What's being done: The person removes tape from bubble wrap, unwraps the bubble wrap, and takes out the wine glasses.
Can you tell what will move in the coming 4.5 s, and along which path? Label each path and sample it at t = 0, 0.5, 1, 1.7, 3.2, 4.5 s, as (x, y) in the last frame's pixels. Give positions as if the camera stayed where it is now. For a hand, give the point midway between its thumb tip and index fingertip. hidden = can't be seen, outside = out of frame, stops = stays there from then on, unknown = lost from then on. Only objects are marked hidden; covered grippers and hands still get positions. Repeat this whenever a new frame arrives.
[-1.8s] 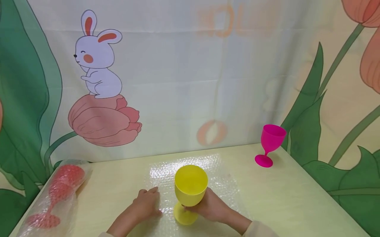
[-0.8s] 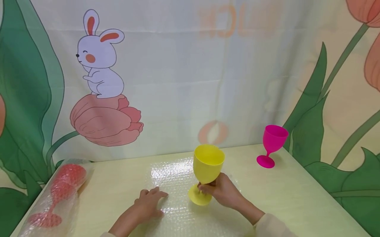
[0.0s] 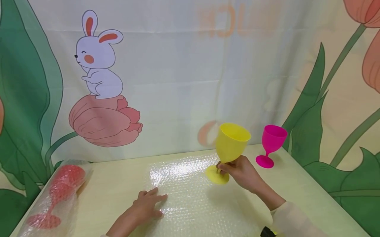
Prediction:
yellow plastic wine glass: (229, 151) (247, 141) (257, 138) (257, 139) (247, 144) (247, 144)
right hand: (212, 161) (226, 152) (235, 148) (238, 147) (232, 150) (233, 150)

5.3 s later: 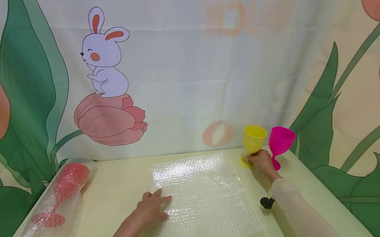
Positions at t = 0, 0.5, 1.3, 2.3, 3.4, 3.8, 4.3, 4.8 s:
right hand: (238, 152) (237, 157) (226, 156) (209, 164) (200, 192) (200, 194) stops

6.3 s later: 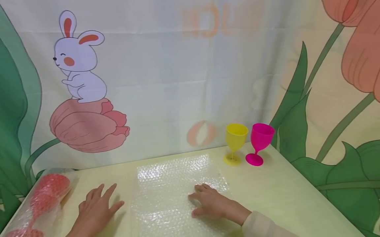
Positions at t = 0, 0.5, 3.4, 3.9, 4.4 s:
bubble-wrapped red wine glass: (39, 206) (39, 206) (48, 200) (61, 197) (87, 193)
left hand: (123, 184) (100, 179) (59, 187) (74, 180) unknown

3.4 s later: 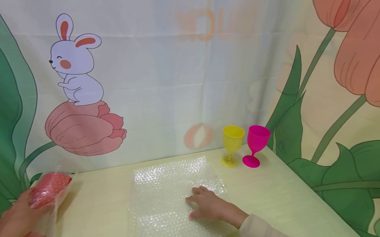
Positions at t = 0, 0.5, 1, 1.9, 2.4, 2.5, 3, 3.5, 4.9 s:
bubble-wrapped red wine glass: (43, 204) (57, 201) (83, 197) (135, 188) (150, 190) (153, 192) (164, 191) (177, 191) (185, 194)
left hand: (54, 191) (69, 184) unknown
right hand: (184, 199) (184, 199) (184, 199) (184, 199) (184, 199) (184, 199) (184, 199) (185, 197) (188, 179)

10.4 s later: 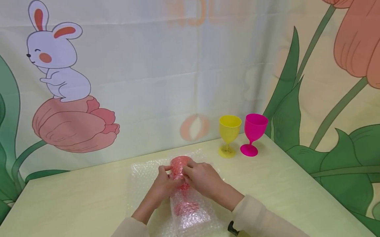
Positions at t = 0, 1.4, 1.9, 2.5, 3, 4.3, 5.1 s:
right hand: (182, 170) (185, 169) (180, 168) (184, 168) (187, 167) (186, 163) (186, 161)

